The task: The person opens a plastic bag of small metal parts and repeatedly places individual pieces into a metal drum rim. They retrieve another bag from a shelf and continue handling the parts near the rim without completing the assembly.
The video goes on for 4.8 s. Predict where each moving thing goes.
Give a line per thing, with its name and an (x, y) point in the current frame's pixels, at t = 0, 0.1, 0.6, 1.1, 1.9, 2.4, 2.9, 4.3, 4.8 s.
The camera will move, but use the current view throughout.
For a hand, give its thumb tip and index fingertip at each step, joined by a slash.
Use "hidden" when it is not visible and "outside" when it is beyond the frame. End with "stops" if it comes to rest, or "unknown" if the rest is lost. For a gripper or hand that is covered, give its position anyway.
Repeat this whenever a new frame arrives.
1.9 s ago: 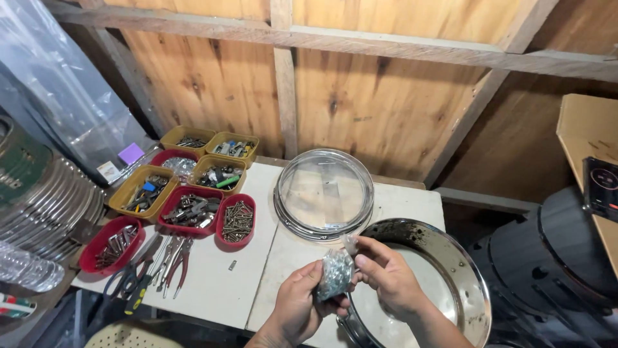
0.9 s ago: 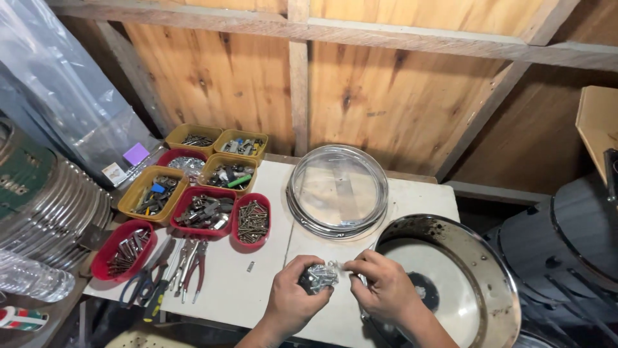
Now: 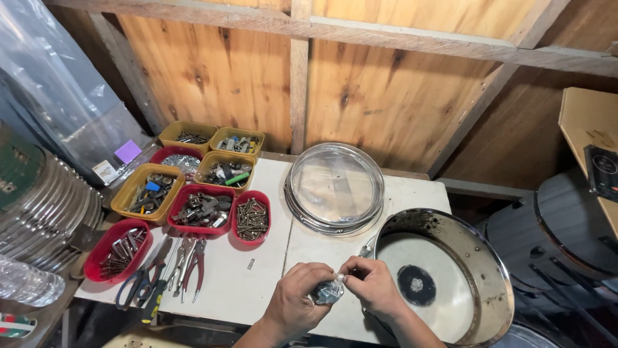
clear plastic bag of screws: (327, 291) (330, 292) (332, 294) (336, 294) (338, 290) (340, 290) (341, 293) (348, 292) (340, 292)
left hand: (332, 295)/(335, 277) (333, 296)/(338, 278) (330, 300)/(344, 280) (335, 303)/(338, 278) (333, 292)/(340, 277) (334, 285)/(340, 278) (336, 288)/(338, 283) (338, 272)/(336, 257) (328, 253)/(327, 242)
right hand: (343, 278)/(339, 280) (347, 278)/(343, 280) (345, 284)/(343, 287) (349, 285)/(345, 289) (341, 283)/(349, 291) (339, 285)/(338, 286) (342, 285)/(335, 284) (354, 272)/(350, 276) (362, 264)/(359, 266)

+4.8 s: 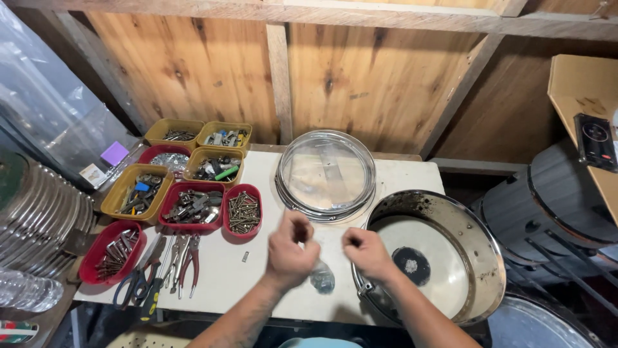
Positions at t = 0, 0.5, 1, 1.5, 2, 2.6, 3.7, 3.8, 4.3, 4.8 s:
clear plastic bag of screws: (323, 277) (314, 258) (315, 261) (313, 250) (305, 244) (298, 248) stops
left hand: (310, 241)/(308, 229) (308, 232)/(312, 217) (309, 260)/(313, 254) (311, 261)/(304, 235) (296, 242)/(303, 228) (294, 245)/(294, 232) (293, 257)/(286, 229) (294, 254)/(288, 231) (287, 249)/(286, 231) (290, 261)/(286, 230)
right hand: (349, 249)/(346, 251) (317, 253)/(315, 248) (322, 250)/(323, 234) (335, 241)/(327, 243) (339, 248)/(329, 238) (334, 242)/(321, 245) (332, 259)/(325, 243) (326, 262)/(318, 246) (335, 244)/(324, 248) (334, 251)/(319, 248)

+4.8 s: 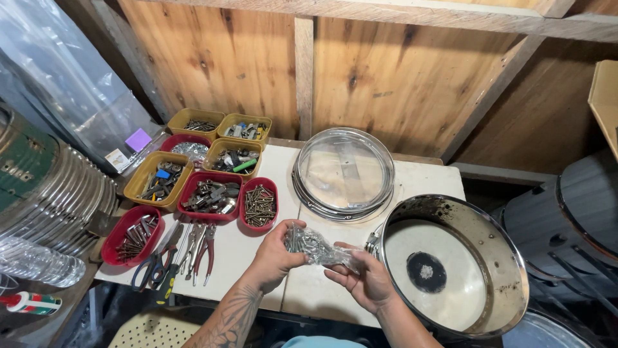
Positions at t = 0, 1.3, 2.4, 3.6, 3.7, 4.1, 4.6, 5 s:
clear plastic bag of screws: (314, 247) (319, 260) (319, 273) (316, 271) (318, 272) (322, 273) (321, 275) (324, 279)
left hand: (307, 259)/(305, 227) (318, 264)/(309, 247) (321, 277)/(308, 261) (318, 274)/(306, 257) (318, 275)/(309, 257) (318, 275)/(310, 257) (319, 273)/(309, 256) (321, 280)/(320, 268)
right hand: (352, 252)/(336, 247) (349, 261)/(335, 256) (340, 256)/(336, 261) (340, 267)/(339, 270) (340, 270)/(339, 279) (349, 281)/(332, 281) (331, 286)/(328, 283) (340, 285)/(336, 286)

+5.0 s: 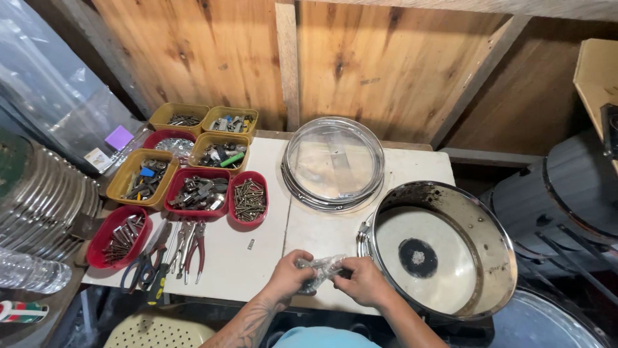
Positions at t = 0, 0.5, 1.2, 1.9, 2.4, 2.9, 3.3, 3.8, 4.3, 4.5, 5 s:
clear plastic bag of screws: (318, 272) (332, 272) (333, 270) (335, 268) (327, 266) (334, 258) (326, 250) (329, 253) (332, 252) (328, 250) (324, 257)
left hand: (314, 272)/(313, 261) (336, 275)/(337, 266) (329, 272)/(329, 262) (336, 269)/(331, 260) (321, 258)/(320, 247) (331, 255)/(334, 250) (305, 236)/(312, 227) (319, 257)/(314, 236) (317, 256)/(320, 228) (313, 254)/(317, 225) (319, 255)/(314, 238)
right hand: (334, 277)/(330, 278) (332, 274)/(328, 273) (337, 275)/(336, 272) (342, 269)/(340, 263) (336, 269)/(342, 267) (338, 254)/(332, 258) (326, 260)/(329, 243) (331, 260)/(332, 253) (332, 269)/(332, 252) (330, 269)/(330, 253) (323, 269)/(325, 257)

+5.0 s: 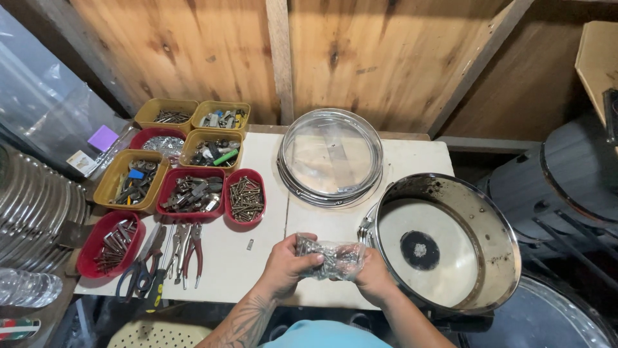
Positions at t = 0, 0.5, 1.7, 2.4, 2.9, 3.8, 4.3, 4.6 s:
clear plastic bag of screws: (328, 260) (327, 262) (330, 267) (332, 265) (332, 265) (334, 268) (334, 269) (331, 273)
left hand: (324, 259)/(317, 240) (307, 268)/(320, 242) (312, 279)/(325, 245) (323, 277)/(322, 241) (303, 267)/(322, 242) (318, 273)/(325, 244) (312, 268)/(324, 253) (331, 271)/(323, 253)
right hand: (328, 272)/(329, 259) (335, 267)/(336, 260) (332, 265)/(332, 263) (335, 278)/(333, 262) (338, 275)/(337, 262) (336, 271)/(334, 262) (337, 271)/(337, 271) (338, 275)/(339, 291)

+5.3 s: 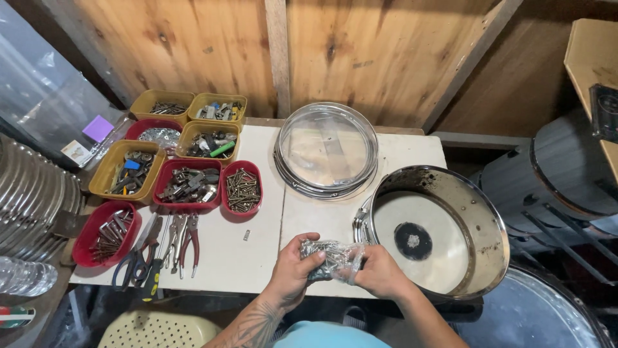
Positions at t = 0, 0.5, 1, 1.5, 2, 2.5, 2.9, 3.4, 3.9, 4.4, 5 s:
clear plastic bag of screws: (330, 261) (325, 266) (331, 269) (323, 268) (338, 274) stops
small metal screw: hidden hidden hidden hidden (338, 243) (352, 231) (358, 230) stops
left hand: (324, 253)/(319, 238) (322, 258)/(315, 244) (326, 258)/(322, 249) (311, 261)/(304, 244) (337, 241)/(337, 247) (353, 234)/(353, 230) (360, 231)/(360, 229) (357, 232)/(358, 230) (358, 232)/(360, 228) stops
right hand: (334, 274)/(337, 268) (333, 278)/(335, 274) (330, 273)/(329, 271) (334, 255)/(333, 257) (341, 245)/(339, 242) (398, 240)/(399, 234) (404, 247)/(404, 238) stops

